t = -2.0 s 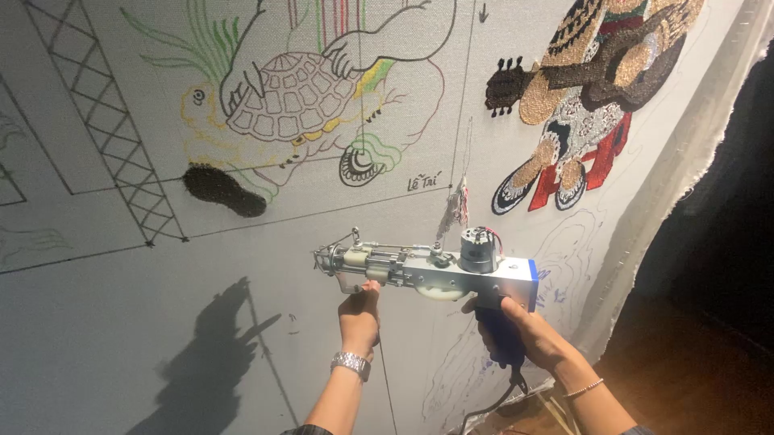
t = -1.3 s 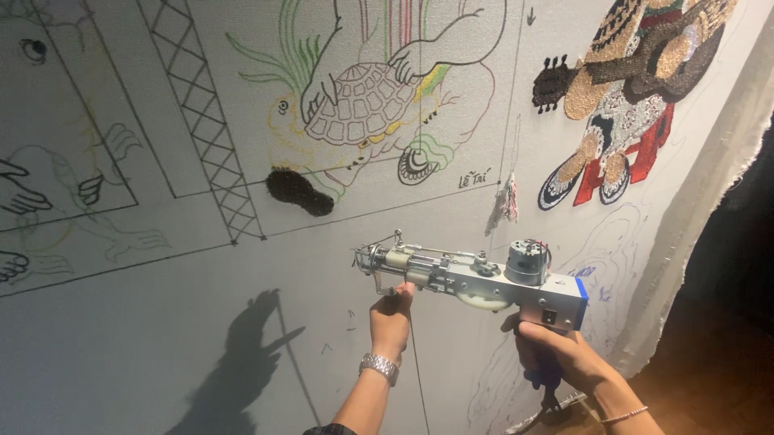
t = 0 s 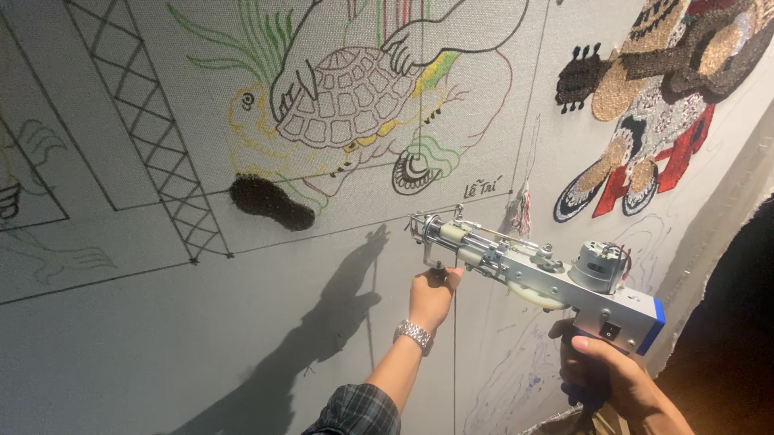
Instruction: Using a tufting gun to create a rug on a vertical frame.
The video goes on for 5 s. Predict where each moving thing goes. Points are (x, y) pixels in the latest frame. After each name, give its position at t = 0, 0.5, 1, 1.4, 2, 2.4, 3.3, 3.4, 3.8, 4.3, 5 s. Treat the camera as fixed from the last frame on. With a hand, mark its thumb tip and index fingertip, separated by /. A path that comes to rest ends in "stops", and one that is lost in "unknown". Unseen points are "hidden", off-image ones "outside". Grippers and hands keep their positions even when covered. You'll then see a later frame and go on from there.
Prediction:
silver and blue tufting gun: (553, 288) (556, 282) (556, 274) (560, 269) (556, 258) (554, 256) (558, 256) (559, 257) (553, 255) (517, 252) (495, 247)
left hand: (462, 270)/(459, 277) (467, 273)/(461, 284) (465, 265)/(461, 274) (470, 257)/(466, 262) (470, 247)/(465, 260) (471, 245)/(466, 258) (472, 249)/(471, 255) (472, 249)/(470, 257) (469, 247)/(468, 254) (454, 238)/(451, 248) (435, 234)/(431, 243)
right hand: (577, 341)/(558, 336) (582, 334)/(562, 332) (581, 328)/(568, 325) (585, 321)/(572, 321) (582, 310)/(568, 310) (580, 307)/(569, 311) (584, 308)/(576, 316) (584, 309)/(569, 310) (579, 307)/(564, 309) (538, 308)/(551, 299) (537, 312)/(540, 293)

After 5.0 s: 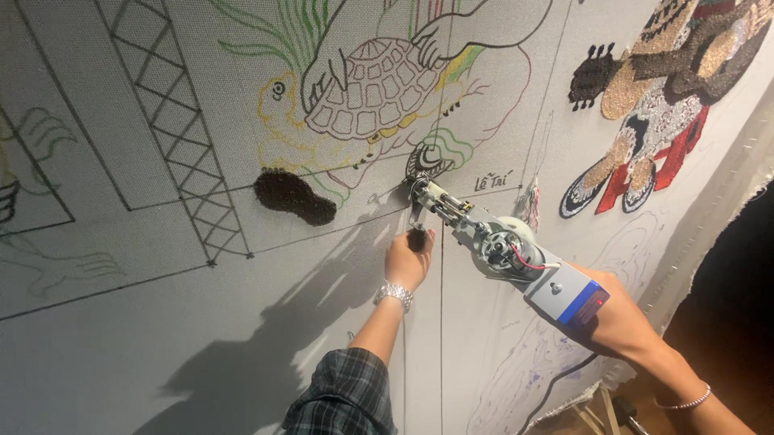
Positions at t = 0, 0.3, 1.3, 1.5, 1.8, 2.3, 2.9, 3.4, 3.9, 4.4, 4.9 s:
silver and blue tufting gun: (496, 243) (494, 242) (495, 238) (496, 236) (497, 235) (504, 236) (510, 240) (515, 241) (518, 239) stops
right hand: (545, 307)/(546, 288) (542, 304)/(548, 287) (535, 300)/(540, 286) (535, 301)/(536, 285) (536, 299)/(538, 282) (539, 297)/(539, 282) (538, 298)/(538, 265) (533, 299)/(547, 291) (538, 300)/(549, 293) (536, 297)/(551, 299) (534, 294)/(546, 313)

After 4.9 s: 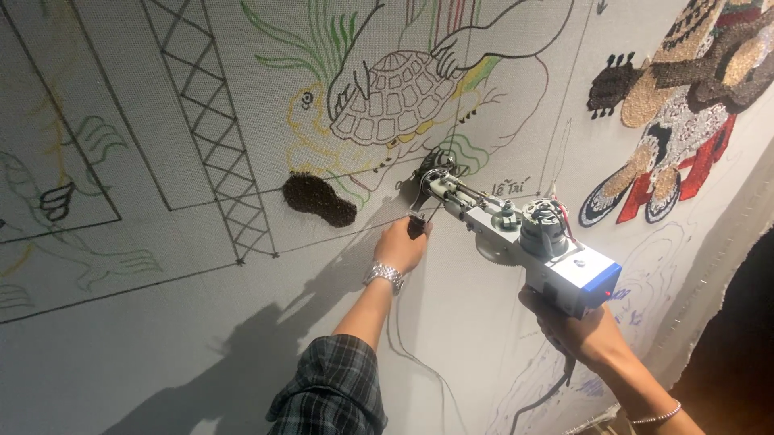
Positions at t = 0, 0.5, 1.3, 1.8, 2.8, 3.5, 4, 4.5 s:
silver and blue tufting gun: (518, 238) (519, 238) (522, 241) (524, 238) (530, 233) (535, 230) stops
left hand: (431, 227)/(420, 234) (430, 225)/(420, 235) (430, 223)/(418, 231) (430, 219)/(419, 227) (427, 218)/(418, 222) (430, 216)/(416, 216) stops
right hand: (528, 294)/(540, 314) (526, 291)/(543, 319) (525, 296)/(542, 320) (522, 291)/(544, 315) (517, 286)/(530, 309) (522, 281)/(514, 290) (526, 280)/(517, 291) (526, 275)/(519, 288)

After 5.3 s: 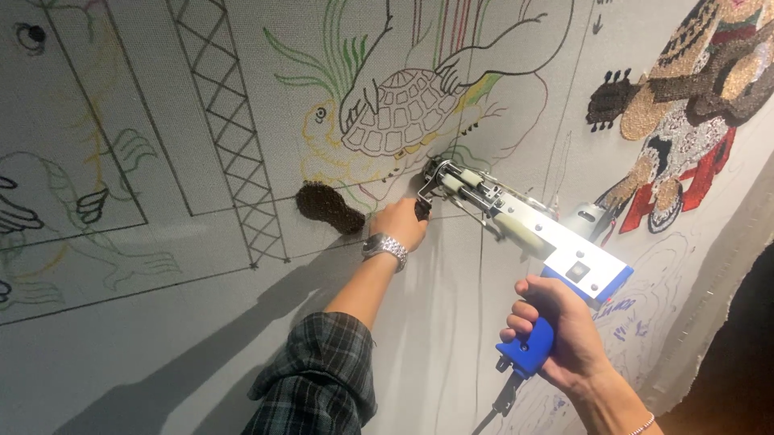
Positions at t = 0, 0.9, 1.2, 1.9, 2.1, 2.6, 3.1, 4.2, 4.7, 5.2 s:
silver and blue tufting gun: (543, 233) (542, 237) (545, 237) (600, 255) (608, 257) (598, 270) (598, 276) (598, 277) (592, 281) (587, 280)
left hand: (428, 220)/(420, 215) (432, 217)/(418, 215) (434, 217)/(419, 216) (503, 253)/(504, 252) (511, 253)/(508, 244) (460, 247)/(450, 243) (427, 205)/(419, 209) (467, 263)/(456, 260) (507, 275)/(500, 275) (496, 277)/(493, 280)
right hand: (533, 278)/(523, 290) (531, 278)/(515, 286) (534, 280)/(513, 282) (615, 316)/(585, 311) (625, 316)/(593, 309) (621, 331)/(599, 315) (614, 336)/(592, 319) (618, 335)/(598, 323) (614, 341)/(606, 325) (606, 338)/(599, 323)

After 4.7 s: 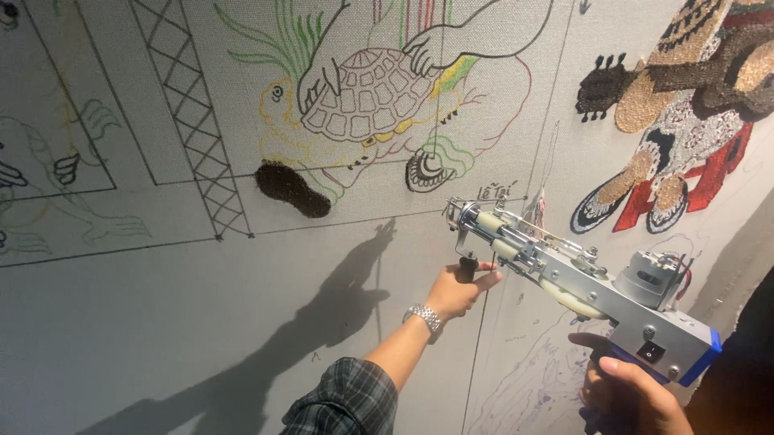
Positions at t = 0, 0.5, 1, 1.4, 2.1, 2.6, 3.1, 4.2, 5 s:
silver and blue tufting gun: (593, 294) (587, 292) (574, 290) (576, 291) (574, 258) (571, 238) (564, 235) (563, 233) (543, 216)
left hand: (500, 277)/(495, 275) (488, 277)/(486, 280) (482, 279)/(475, 283) (482, 280)/(473, 283) (475, 252)/(469, 257) (468, 238)/(463, 241) (462, 239)/(458, 241) (462, 235)/(459, 239) (456, 212)/(455, 222)
right hand: (607, 361)/(605, 342) (599, 356)/(596, 339) (590, 359)/(571, 340) (592, 357)/(572, 339) (585, 326)/(555, 314) (578, 302)/(545, 291) (573, 298)/(538, 287) (573, 291)/(539, 284) (537, 270)/(524, 275)

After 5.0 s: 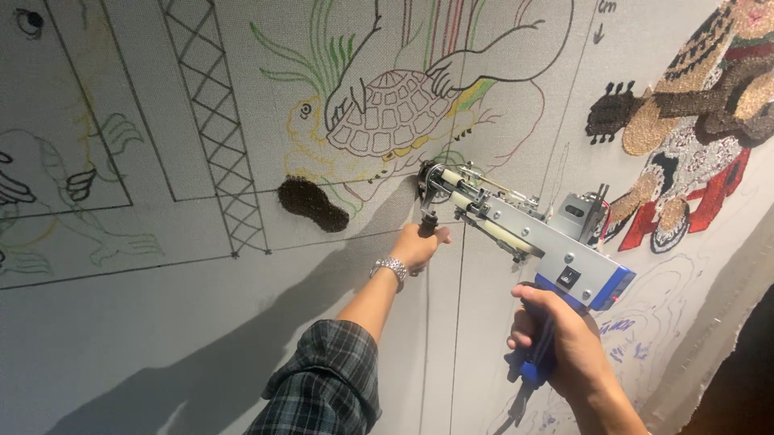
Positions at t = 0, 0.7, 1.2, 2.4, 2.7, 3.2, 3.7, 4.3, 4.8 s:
silver and blue tufting gun: (532, 236) (537, 236) (544, 235) (552, 238) (554, 238) (561, 246) (603, 275) (623, 289) (615, 304)
left hand: (447, 231)/(446, 241) (448, 227)/(446, 243) (450, 222)/(447, 240) (441, 231)/(440, 240) (444, 232)/(440, 242) (457, 237)/(452, 248) (502, 265)/(505, 267) (450, 220)/(436, 222) (421, 180)/(415, 182)
right hand: (529, 289)/(517, 294) (532, 289)/(514, 291) (535, 286)/(526, 296) (546, 289)/(530, 295) (548, 289)/(534, 295) (559, 300)/(528, 292) (626, 351)/(578, 330) (642, 367)/(595, 343) (634, 383)/(591, 356)

